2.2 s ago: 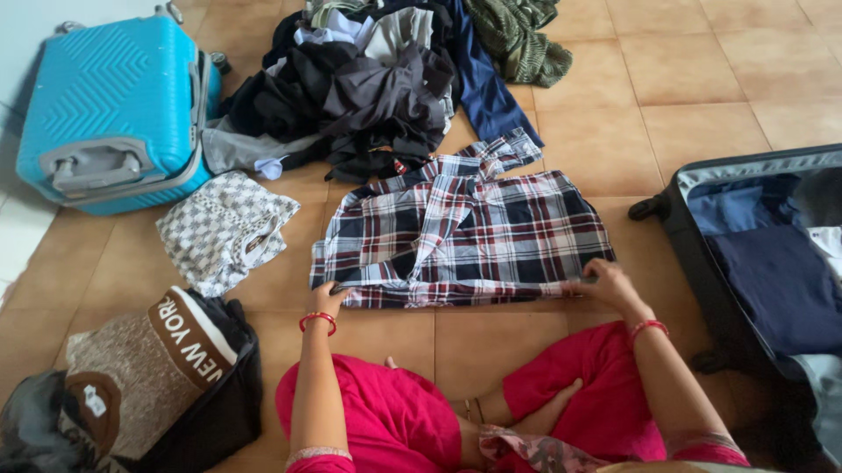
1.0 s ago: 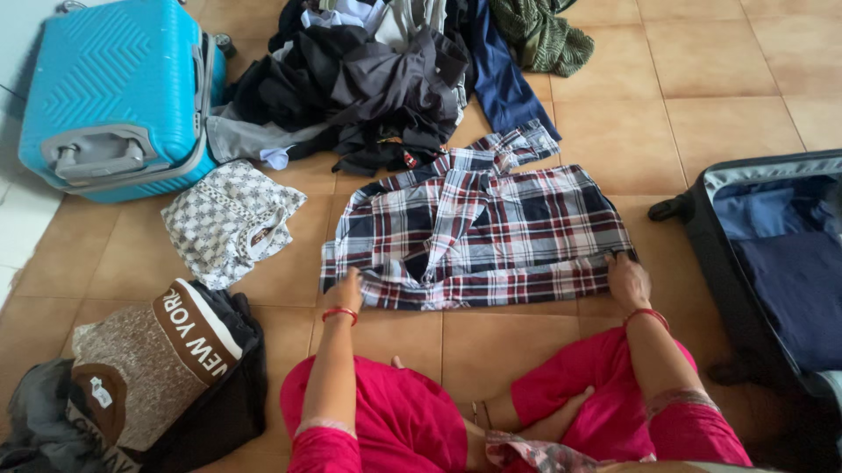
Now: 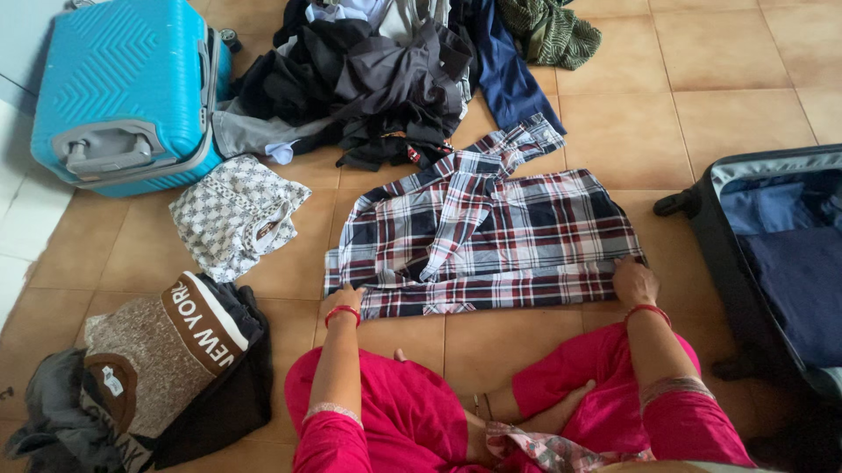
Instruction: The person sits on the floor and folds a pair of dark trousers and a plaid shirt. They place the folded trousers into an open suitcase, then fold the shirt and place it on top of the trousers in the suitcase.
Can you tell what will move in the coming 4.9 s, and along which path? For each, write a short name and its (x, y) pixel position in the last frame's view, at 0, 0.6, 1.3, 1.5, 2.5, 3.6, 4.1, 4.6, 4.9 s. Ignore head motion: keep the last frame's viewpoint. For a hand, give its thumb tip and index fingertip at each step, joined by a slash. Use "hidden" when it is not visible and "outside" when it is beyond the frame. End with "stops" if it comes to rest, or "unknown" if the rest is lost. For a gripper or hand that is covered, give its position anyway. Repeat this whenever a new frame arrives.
plaid shirt: (483, 246) (478, 257) (471, 258) (467, 255) (459, 258) (472, 258) stops
left hand: (363, 286)/(348, 292) (354, 305)/(340, 305) (421, 299)/(404, 284) (420, 284)/(410, 273) (360, 253)/(361, 250) (358, 292)/(357, 291) (369, 311)/(366, 307) (389, 299)/(376, 288) (379, 295)/(374, 286)
right hand: (616, 253)/(626, 260) (608, 276)/(628, 275) (515, 225)/(514, 223) (465, 206)/(456, 201) (443, 213)/(443, 204) (549, 287)/(540, 280) (565, 299)/(555, 280) (554, 284)/(567, 272) (566, 302)/(561, 299)

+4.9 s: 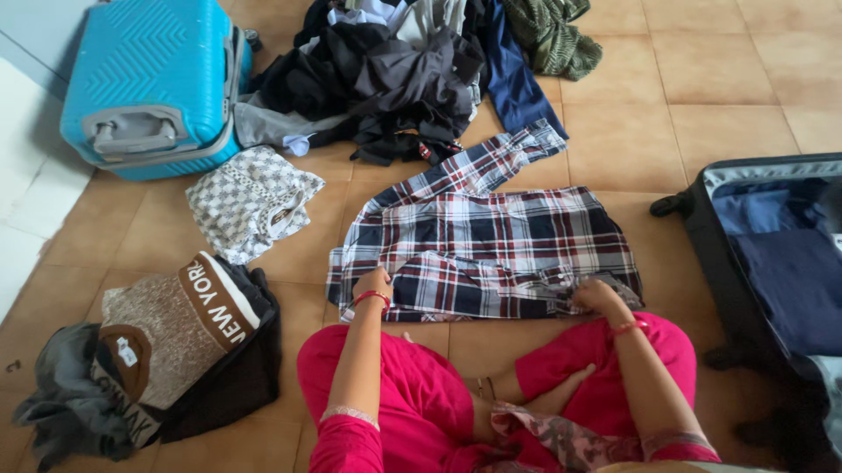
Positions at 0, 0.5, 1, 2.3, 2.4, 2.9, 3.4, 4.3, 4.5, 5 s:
plaid shirt: (484, 255) (487, 255) (485, 256) (482, 267) (482, 265) (480, 263) (493, 256) (493, 267) (490, 275) (486, 275)
left hand: (389, 286)/(385, 277) (420, 299)/(430, 274) (415, 298)/(421, 273) (406, 306)/(389, 278) (404, 305)/(388, 278) (379, 213)/(368, 207) (384, 174)/(378, 173) (365, 224)/(359, 221) (363, 240)/(362, 232) (358, 226)/(353, 240)
right hand: (569, 300)/(565, 297) (574, 273)/(568, 268) (576, 273)/(584, 253) (617, 298)/(638, 284) (622, 294)/(632, 288) (603, 198)/(601, 196) (594, 196)/(600, 193) (618, 224)/(612, 220) (618, 249)/(608, 242) (603, 258)/(600, 237)

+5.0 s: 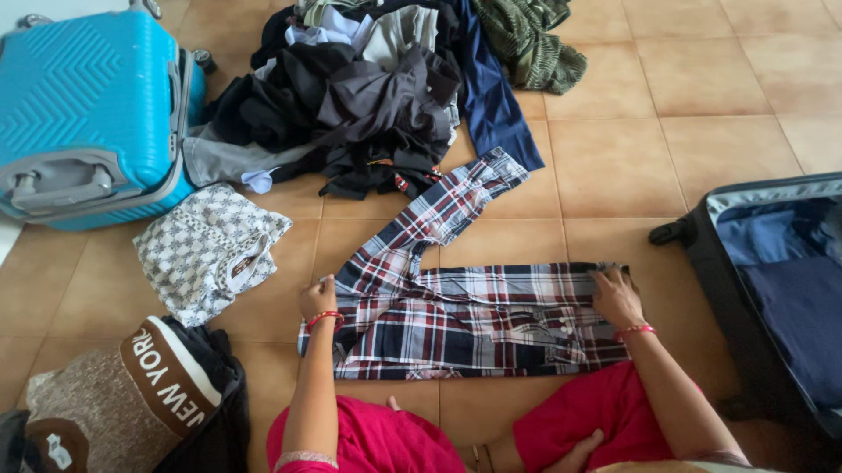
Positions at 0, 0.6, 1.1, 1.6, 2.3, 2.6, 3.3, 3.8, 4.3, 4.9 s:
left hand: (334, 272)/(329, 285) (325, 284)/(317, 273) (339, 289)/(336, 283) (318, 276)/(339, 281) (361, 347)/(348, 352) (348, 334)/(340, 338) (379, 330)/(377, 319) (355, 276)/(358, 280) (348, 284)/(337, 287) (382, 297)/(369, 303)
right hand: (597, 293)/(592, 269) (566, 250)/(568, 238) (456, 203)/(457, 210) (422, 348)/(407, 353) (426, 340)/(438, 321) (433, 338)/(440, 332) (569, 270)/(576, 271) (548, 305)/(547, 302) (535, 323)/(538, 313) (545, 300)/(543, 302)

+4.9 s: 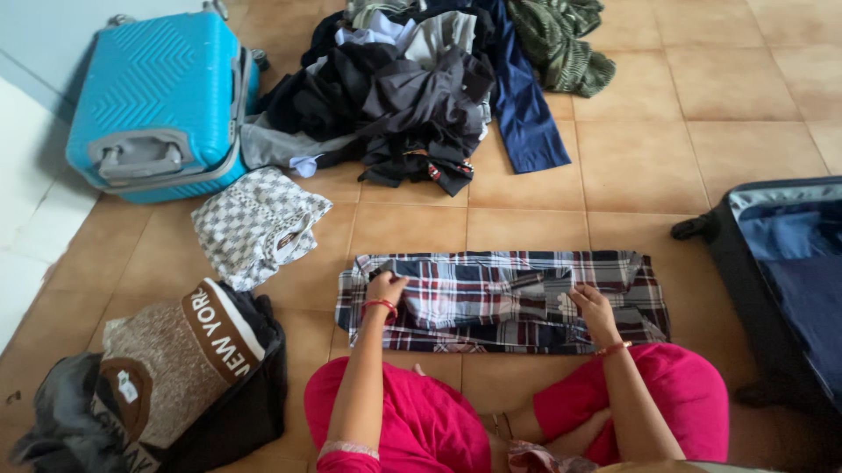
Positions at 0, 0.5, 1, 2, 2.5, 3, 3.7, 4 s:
left hand: (410, 276)/(397, 281) (409, 281)/(388, 276) (382, 271)/(372, 268) (441, 323)/(424, 279) (451, 322)/(431, 272) (436, 310)/(426, 268) (562, 317)/(556, 283) (568, 325)/(564, 293)
right hand: (567, 286)/(565, 288) (568, 290)/(573, 290) (572, 288)/(576, 287) (582, 287)/(587, 287) (532, 297)/(545, 272) (560, 269)/(546, 264) (635, 287)/(662, 291) (633, 286)/(663, 288)

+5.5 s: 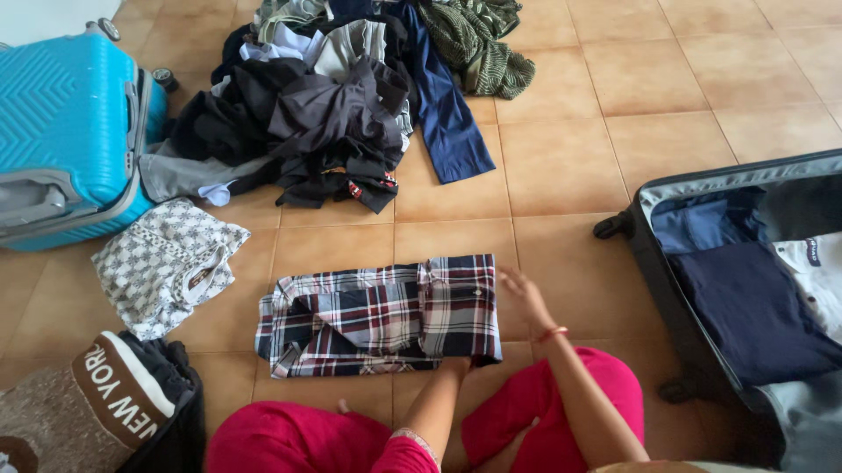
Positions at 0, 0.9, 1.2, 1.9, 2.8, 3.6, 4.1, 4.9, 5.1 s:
plaid shirt: (382, 317) (378, 318) (376, 318) (375, 319) (379, 321) (378, 322) (372, 327) (419, 323) (417, 324)
left hand: (480, 332)/(482, 307) (381, 306)/(369, 293) (420, 268)/(399, 264) (437, 292)/(440, 279) (412, 296)/(410, 297) (447, 306)/(439, 288) (420, 309)/(406, 287) (468, 347)/(469, 321) (451, 341)/(451, 315)
right hand: (501, 277)/(498, 268) (444, 313)/(456, 281) (440, 318)/(453, 282) (444, 319)/(450, 286) (434, 315)/(438, 308) (433, 306)/(437, 288) (458, 308)/(483, 287) (452, 308)/(465, 286) (447, 310)/(452, 283)

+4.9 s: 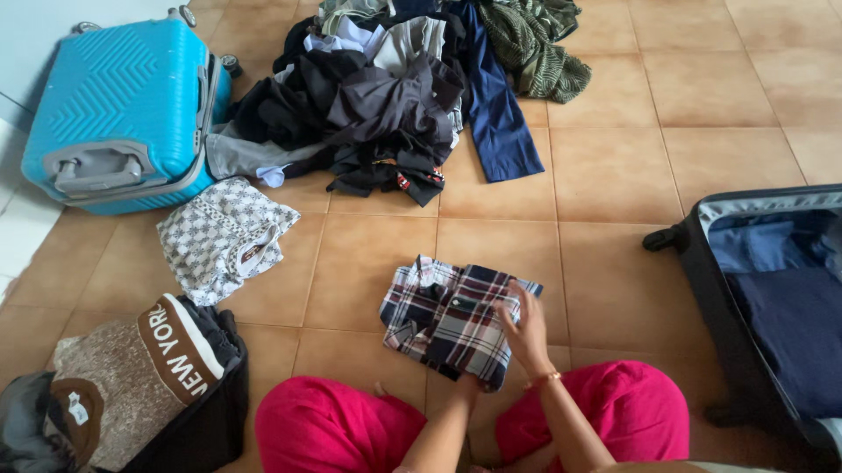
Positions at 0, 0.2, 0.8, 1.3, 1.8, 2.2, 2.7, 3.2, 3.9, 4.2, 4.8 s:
plaid shirt: (458, 319) (456, 320) (445, 310) (445, 303) (447, 301) (447, 295) (456, 287) (473, 317) (481, 324) (475, 323) (473, 320)
left hand: (506, 349)/(509, 323) (489, 341)/(491, 315) (442, 314)/(443, 292) (376, 302)/(374, 308) (393, 310)/(377, 299) (398, 294)/(399, 299) (359, 283)/(378, 289) (423, 298)/(415, 300) (423, 284)/(417, 290) (443, 290)/(439, 289) (473, 311)/(463, 309)
right hand: (497, 308)/(513, 287) (494, 309)/(501, 283) (444, 315)/(454, 288) (429, 320)/(451, 284) (433, 316)/(452, 285) (421, 333)/(417, 303) (489, 276)/(486, 272) (526, 289)/(525, 287) (514, 275)/(520, 275) (499, 286)/(493, 275) (472, 291)/(475, 285)

